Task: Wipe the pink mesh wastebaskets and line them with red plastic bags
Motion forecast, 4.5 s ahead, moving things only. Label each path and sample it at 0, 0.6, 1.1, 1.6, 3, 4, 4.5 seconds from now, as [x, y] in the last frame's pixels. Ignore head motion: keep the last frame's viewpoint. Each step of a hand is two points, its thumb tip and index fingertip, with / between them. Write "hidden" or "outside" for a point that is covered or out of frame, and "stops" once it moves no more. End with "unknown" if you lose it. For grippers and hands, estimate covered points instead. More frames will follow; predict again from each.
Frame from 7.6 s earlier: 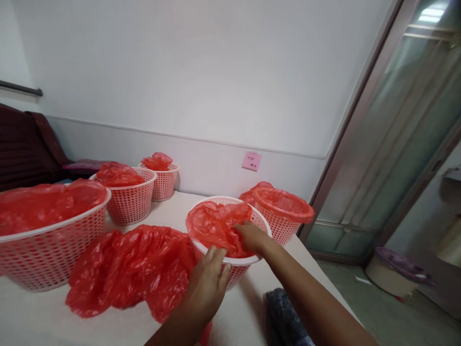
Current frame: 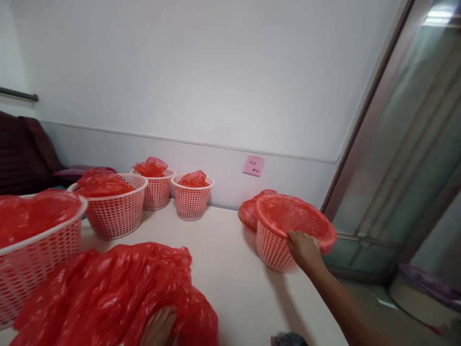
pink mesh wastebasket: [287, 236] [262, 297] [263, 330] outside stops
red plastic liner bag: [294, 220] [268, 261] [263, 284] [259, 283] [266, 287] [277, 294] [271, 289]
right hand: [290, 237]/[289, 241] [287, 313]/[290, 326] outside [341, 304]/[332, 295] [339, 299]/[338, 296] [371, 320]/[354, 298] [327, 305]/[316, 287]

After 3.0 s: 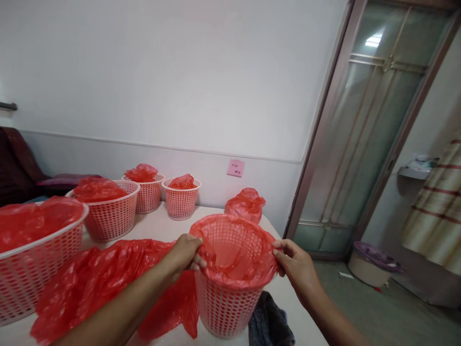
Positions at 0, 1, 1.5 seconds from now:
left hand: [204, 238]/[203, 246] [216, 250]/[205, 234] [206, 218]/[207, 218]
right hand: [273, 249]/[275, 248] [283, 253]/[282, 247] [264, 251]/[262, 244]

